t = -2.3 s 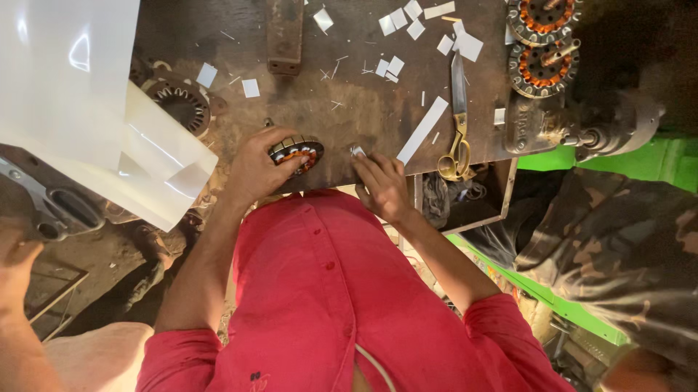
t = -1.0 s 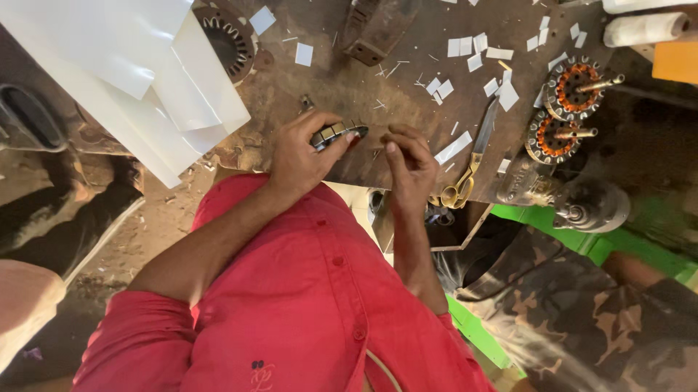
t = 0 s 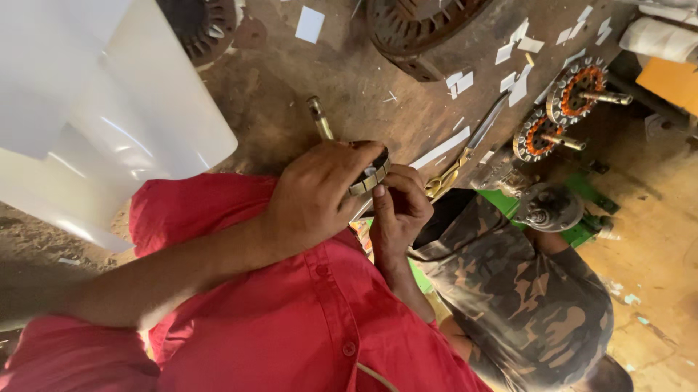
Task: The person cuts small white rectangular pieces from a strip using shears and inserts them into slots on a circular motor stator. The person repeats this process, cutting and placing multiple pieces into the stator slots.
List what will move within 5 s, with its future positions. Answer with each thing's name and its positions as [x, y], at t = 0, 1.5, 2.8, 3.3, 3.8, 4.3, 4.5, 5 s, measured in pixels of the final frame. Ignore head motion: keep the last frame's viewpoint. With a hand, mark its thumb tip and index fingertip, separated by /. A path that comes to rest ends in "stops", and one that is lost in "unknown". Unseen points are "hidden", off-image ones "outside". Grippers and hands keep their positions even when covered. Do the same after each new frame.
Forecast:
circular motor stator with copper windings: [365, 171] [449, 233] hidden hidden hidden [258, 126] stops
brass-handled shears: [467, 152] [467, 152] [467, 152] [457, 165] [354, 231] [360, 241] [358, 253] [364, 269]
white insulation strip: [440, 149] [440, 149] [368, 159] [371, 156] [365, 150] [371, 142] stops
small white template piece: [371, 173] [392, 233] [343, 210] [345, 210] [339, 207] [359, 252] [383, 296] [405, 319]
left hand: [357, 188]/[377, 144] [441, 299]/[478, 310] [343, 214]/[339, 201] [343, 213]/[340, 202] [338, 213]/[333, 196] [356, 261]/[355, 243] [378, 299]/[385, 294] [395, 322]/[405, 321]
right hand: [376, 183]/[380, 178] [396, 237]/[396, 237] [390, 242]/[400, 223] [445, 214]/[447, 213] [383, 291]/[367, 275] [378, 321]/[372, 282] [373, 339]/[382, 293] [383, 353]/[399, 311]

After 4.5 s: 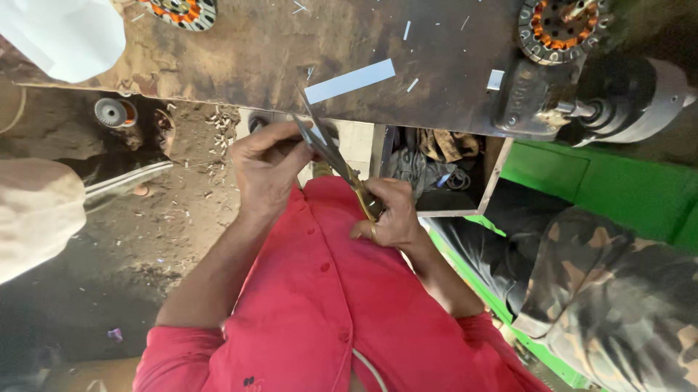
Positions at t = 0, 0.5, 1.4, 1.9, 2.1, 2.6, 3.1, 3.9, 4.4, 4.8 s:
brass-handled shears: [348, 174] [337, 180] [336, 189] [362, 139] [369, 159] [379, 158] [380, 162] [365, 166] [375, 157] [374, 159]
white insulation strip: [350, 82] [350, 82] [350, 82] [361, 72] [358, 84] [345, 80] [340, 78] [334, 73] [325, 60] [325, 60]
small white template piece: [313, 135] [333, 146] hidden hidden hidden [316, 107] [311, 104] [308, 101] [296, 70] [300, 79]
small white rectangular piece: hidden hidden hidden hidden hidden hidden hidden hidden [310, 63] [324, 50]
left hand: [311, 145]/[310, 127] [324, 156]/[323, 138] [330, 158]/[326, 143] [323, 124]/[327, 116] [310, 138]/[317, 130] [316, 108]/[309, 98] [309, 105]/[304, 98] [306, 104]/[302, 94] [296, 73]/[296, 60] [303, 127]/[304, 117]
right hand: [348, 237]/[368, 199] [359, 249]/[381, 205] [358, 233]/[375, 209] [376, 177]/[377, 191] [376, 178]/[380, 194] [375, 182]/[380, 197] [383, 187]/[382, 199] [363, 193]/[369, 197] [362, 186]/[370, 192] [372, 185]/[378, 192]

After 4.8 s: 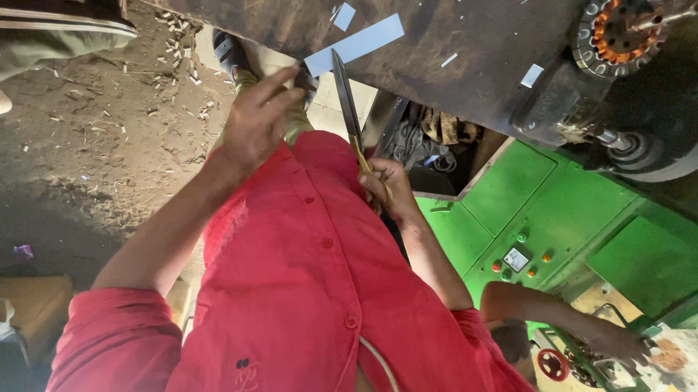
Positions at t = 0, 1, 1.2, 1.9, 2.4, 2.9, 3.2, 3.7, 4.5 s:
brass-handled shears: [354, 136] [359, 148] [358, 151] [347, 142] [374, 126] [370, 148] [369, 134] stops
white insulation strip: [354, 45] [349, 46] [352, 45] [364, 55] [405, 29] stops
small white template piece: [308, 41] [311, 65] [312, 64] [318, 69] hidden hidden hidden hidden [319, 74]
small white rectangular piece: hidden hidden hidden hidden [417, 51] [422, 44] [405, 25] outside hidden
left hand: [300, 99]/[304, 88] [310, 68]/[304, 55] [312, 69]/[306, 56] [317, 75]/[313, 62] [338, 71]/[347, 63] [400, 86]/[412, 67] [382, 24]/outside [331, 47]/[340, 31] [319, 74]/[319, 49]
right hand: [360, 175]/[364, 183] [377, 185]/[369, 190] [377, 188]/[370, 192] [348, 184]/[357, 187] [371, 169]/[374, 179] [367, 166]/[372, 182] [368, 167]/[373, 183] [369, 165]/[373, 179] [377, 163]/[374, 176]

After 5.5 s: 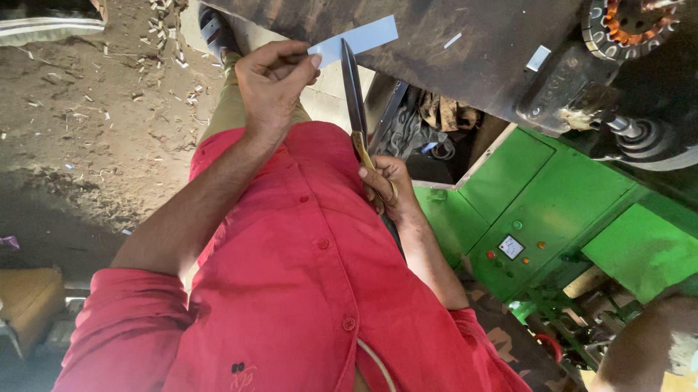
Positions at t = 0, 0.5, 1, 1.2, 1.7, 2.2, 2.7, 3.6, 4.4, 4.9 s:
brass-handled shears: [358, 133] [360, 145] [343, 127] [343, 126] [363, 112] [358, 123] [358, 125] [356, 131] [357, 123] [356, 129]
white insulation strip: [353, 41] [350, 36] [357, 36] [357, 34] [355, 31] [355, 31] [359, 34] stops
small white template piece: [316, 56] [313, 49] [316, 47] [315, 45] [310, 55] [305, 64] [326, 44] [327, 44] [327, 24] [327, 37]
left hand: [313, 58]/[308, 44] [309, 53]/[304, 38] [312, 50]/[308, 36] [310, 49]/[307, 35] [320, 0]/[316, 15] [302, 64]/[302, 51] [322, 50]/[316, 34] [323, 47]/[319, 36] [328, 23]/[325, 23] [315, 89]/[316, 83]
right hand: [362, 168]/[363, 181] [379, 186]/[371, 194] [354, 173]/[351, 176] [344, 173]/[351, 177] [357, 161]/[360, 170] [358, 164]/[360, 173] [357, 164]/[363, 176] [372, 176]/[363, 179] [354, 166]/[359, 172] [364, 167]/[365, 177]

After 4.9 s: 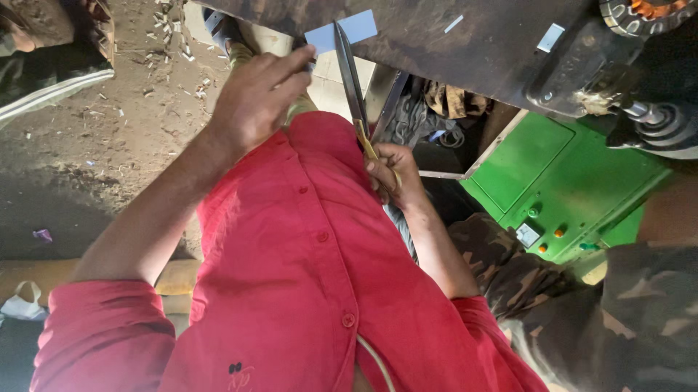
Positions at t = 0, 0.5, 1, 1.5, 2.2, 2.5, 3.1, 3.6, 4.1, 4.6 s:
brass-handled shears: [359, 120] [358, 116] [364, 124] [356, 124] [351, 116] [372, 112] [364, 120] [374, 141] [355, 117] [358, 117]
white insulation strip: [340, 33] [344, 27] [342, 25] [347, 24] [353, 21] [353, 30] [347, 31] [347, 28] [354, 30] [364, 20]
small white template piece: [319, 25] [321, 38] [317, 35] [319, 34] [322, 30] [324, 33] [329, 39] [324, 35] [330, 34] [337, 26]
left hand: [311, 82]/[311, 75] [320, 48]/[309, 24] [313, 41]/[306, 23] [316, 38]/[309, 21] [317, 35]/[313, 23] [324, 3]/[325, 13] [322, 49]/[315, 25] [322, 41]/[317, 22] [328, 41]/[322, 23] [336, 31]/[334, 15]
right hand: [367, 160]/[370, 170] [363, 157]/[367, 167] [376, 166]/[372, 175] [373, 171]/[368, 173] [351, 164]/[359, 166] [366, 159]/[371, 165] [368, 162]/[373, 172] [393, 184]/[384, 186] [366, 166]/[365, 168] [356, 162]/[362, 167]

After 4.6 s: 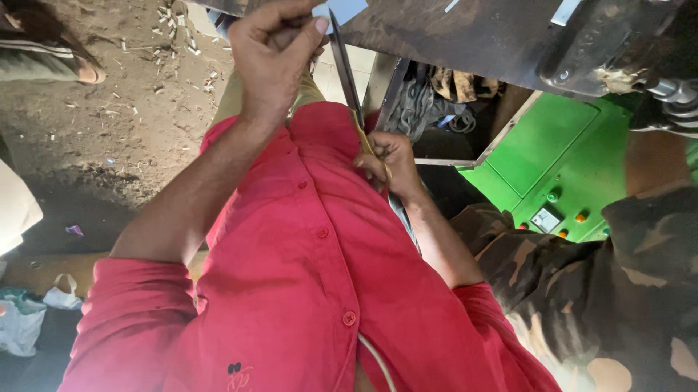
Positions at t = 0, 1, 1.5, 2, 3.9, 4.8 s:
brass-handled shears: [354, 110] [363, 108] [357, 112] [359, 112] [386, 94] [547, 37]
white insulation strip: [348, 9] [329, 30] [321, 22] [320, 23] [439, 14] [427, 65]
small white template piece: [321, 17] [320, 55] [305, 37] [306, 28] hidden [406, 55]
left hand: [320, 22]/[316, 6] [319, 51]/[323, 41] [304, 38]/[308, 29] [303, 32]/[295, 15] outside [399, 56]/[405, 41]
right hand: [355, 156]/[362, 160] [379, 146]/[372, 159] [374, 150]/[376, 166] [375, 150]/[377, 165] [387, 140]/[384, 150] [437, 69]/[463, 37]

